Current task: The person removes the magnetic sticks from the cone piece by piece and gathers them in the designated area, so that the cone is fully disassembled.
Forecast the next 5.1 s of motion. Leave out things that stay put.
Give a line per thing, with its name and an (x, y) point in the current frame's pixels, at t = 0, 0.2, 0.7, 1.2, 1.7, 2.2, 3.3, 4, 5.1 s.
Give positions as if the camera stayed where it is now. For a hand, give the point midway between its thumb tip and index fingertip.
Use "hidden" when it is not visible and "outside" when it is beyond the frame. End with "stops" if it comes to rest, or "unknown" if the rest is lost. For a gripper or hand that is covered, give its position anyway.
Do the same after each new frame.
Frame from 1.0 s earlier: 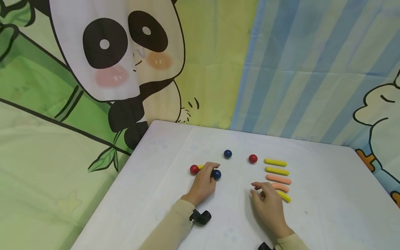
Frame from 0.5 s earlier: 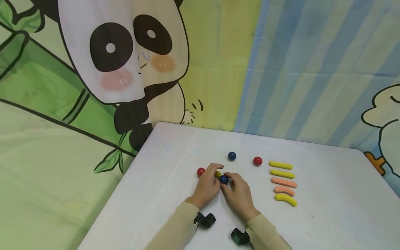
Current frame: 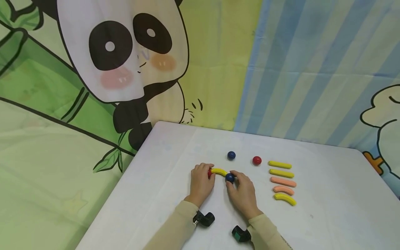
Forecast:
blue magnetic ball: (230, 178) (230, 178) (241, 174) (239, 162) stops
curved yellow magnetic stick: (219, 171) (219, 172) (218, 172) (218, 173) (219, 173) (227, 177) (281, 207) hidden (284, 207)
red magnetic ball: (209, 173) (209, 174) (208, 174) (208, 175) (209, 175) (214, 173) (215, 173) (216, 173) (232, 173)
left hand: (213, 170) (213, 172) (211, 172) (212, 172) (213, 171) (218, 172) (218, 172) (211, 166) (203, 163)
right hand: (227, 177) (227, 178) (239, 174) (238, 162) (239, 162) (230, 182) (285, 212) (264, 198) (229, 173)

